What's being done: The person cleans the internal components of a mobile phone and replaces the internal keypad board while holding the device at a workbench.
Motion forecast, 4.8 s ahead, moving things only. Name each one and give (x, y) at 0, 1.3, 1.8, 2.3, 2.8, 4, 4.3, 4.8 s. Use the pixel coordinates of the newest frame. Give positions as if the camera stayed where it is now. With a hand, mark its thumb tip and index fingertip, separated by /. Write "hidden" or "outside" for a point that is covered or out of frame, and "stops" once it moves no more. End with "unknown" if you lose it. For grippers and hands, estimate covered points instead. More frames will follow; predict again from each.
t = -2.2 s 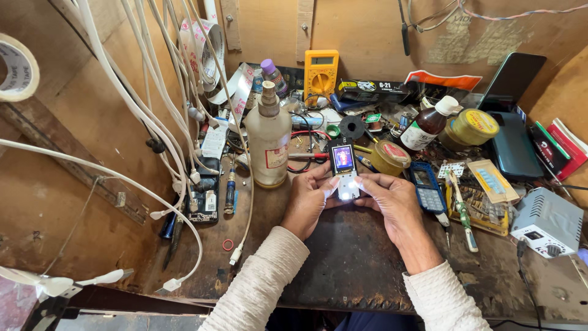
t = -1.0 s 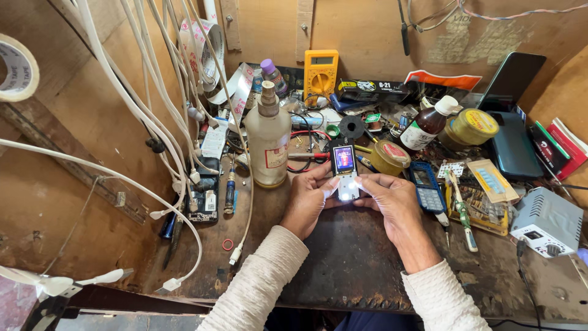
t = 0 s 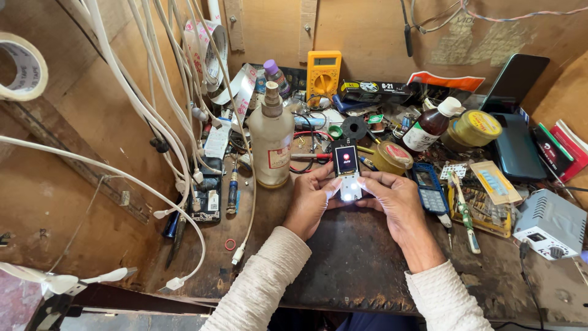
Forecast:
opened black feature phone with lit screen and white keypad sheet: (347, 171) (345, 171) (345, 173) (352, 192) (341, 192) stops
left hand: (340, 179)/(343, 161) (340, 178)/(343, 160) (339, 179)/(342, 166) (337, 194)/(336, 156) (338, 202)/(331, 161) (338, 203)/(332, 167) stops
right hand: (364, 179)/(359, 178) (367, 180)/(359, 178) (338, 200)/(356, 179) (361, 215)/(366, 186) (373, 181)/(372, 180) (369, 182)/(366, 182) stops

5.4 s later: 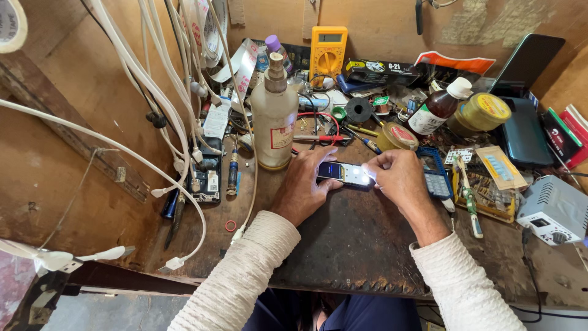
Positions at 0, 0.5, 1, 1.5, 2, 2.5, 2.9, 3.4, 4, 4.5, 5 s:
left hand: (339, 186)/(334, 149) (338, 184)/(332, 149) (339, 183)/(333, 147) (341, 181)/(333, 144) (340, 184)/(342, 142) (334, 184)/(337, 140) (339, 185)/(345, 148) (337, 213)/(356, 184) (339, 214)/(356, 187) (341, 209)/(354, 185) (339, 207)/(353, 182)
right hand: (367, 166)/(371, 168) (360, 166)/(366, 163) (361, 167)/(366, 166) (366, 179)/(368, 173) (361, 182)/(364, 174) (362, 197)/(361, 189) (362, 198)/(360, 189) (364, 200)/(362, 187) (376, 190)/(368, 176) (377, 188)/(359, 172) (377, 187)/(355, 168)

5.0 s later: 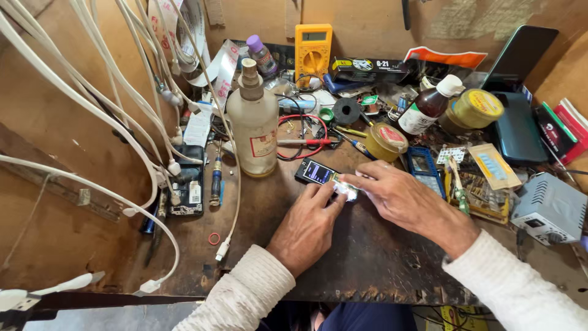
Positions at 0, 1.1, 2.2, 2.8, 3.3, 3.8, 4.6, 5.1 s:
left hand: (328, 216)/(342, 190) (327, 208)/(337, 186) (314, 200)/(316, 171) (313, 201)/(320, 171) (312, 202)/(320, 172) (311, 203)/(320, 173) (334, 228)/(335, 201) (334, 228)/(336, 196)
right hand: (367, 193)/(344, 175) (346, 194)/(353, 175) (344, 185)/(350, 181) (347, 178)/(355, 178) (345, 176)/(353, 178) (345, 177)/(351, 178) (343, 177)/(355, 177) (356, 189)/(359, 172)

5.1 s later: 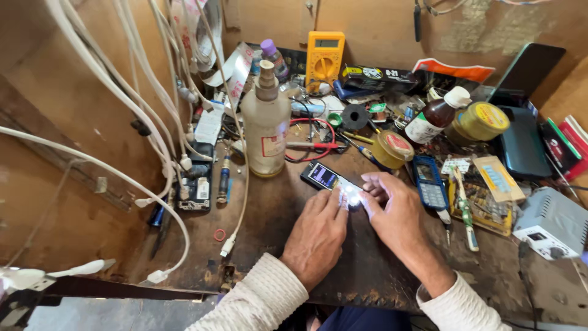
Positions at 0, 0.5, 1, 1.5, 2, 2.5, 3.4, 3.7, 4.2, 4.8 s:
left hand: (337, 230)/(340, 199) (335, 228)/(340, 192) (334, 227)/(339, 194) (327, 227)/(332, 189) (325, 229)/(340, 196) (325, 229)/(340, 195) (327, 227)/(338, 195) stops
right hand: (361, 193)/(364, 177) (364, 218)/(349, 186) (352, 205)/(345, 181) (351, 210)/(357, 184) (349, 212)/(357, 188) (349, 214)/(354, 186) stops

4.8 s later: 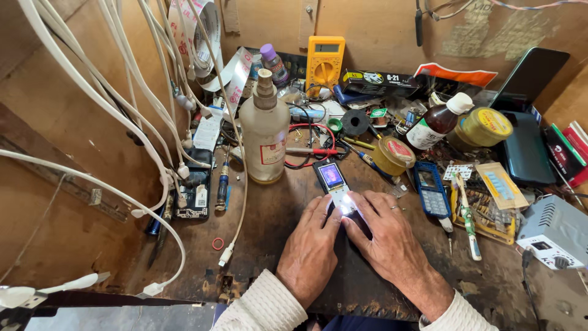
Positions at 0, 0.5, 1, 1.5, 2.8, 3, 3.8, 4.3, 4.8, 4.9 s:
opened black feature phone with lit screen and white keypad sheet: (336, 188) (336, 187) (336, 187) (336, 187) (339, 193) (337, 196) (331, 166) stops
left hand: (327, 236)/(336, 206) (325, 237)/(336, 205) (326, 237)/(336, 205) (325, 237)/(337, 204) (309, 219)/(316, 188) (310, 205)/(314, 185) (330, 184)/(322, 149) (337, 189)/(319, 140) (338, 191)/(314, 135) (338, 191)/(313, 135)
right hand: (346, 223)/(353, 192) (346, 221)/(350, 191) (347, 221)/(350, 190) (346, 220)/(350, 191) (330, 217)/(357, 194) (331, 214)/(351, 203) (347, 184)/(346, 174) stops

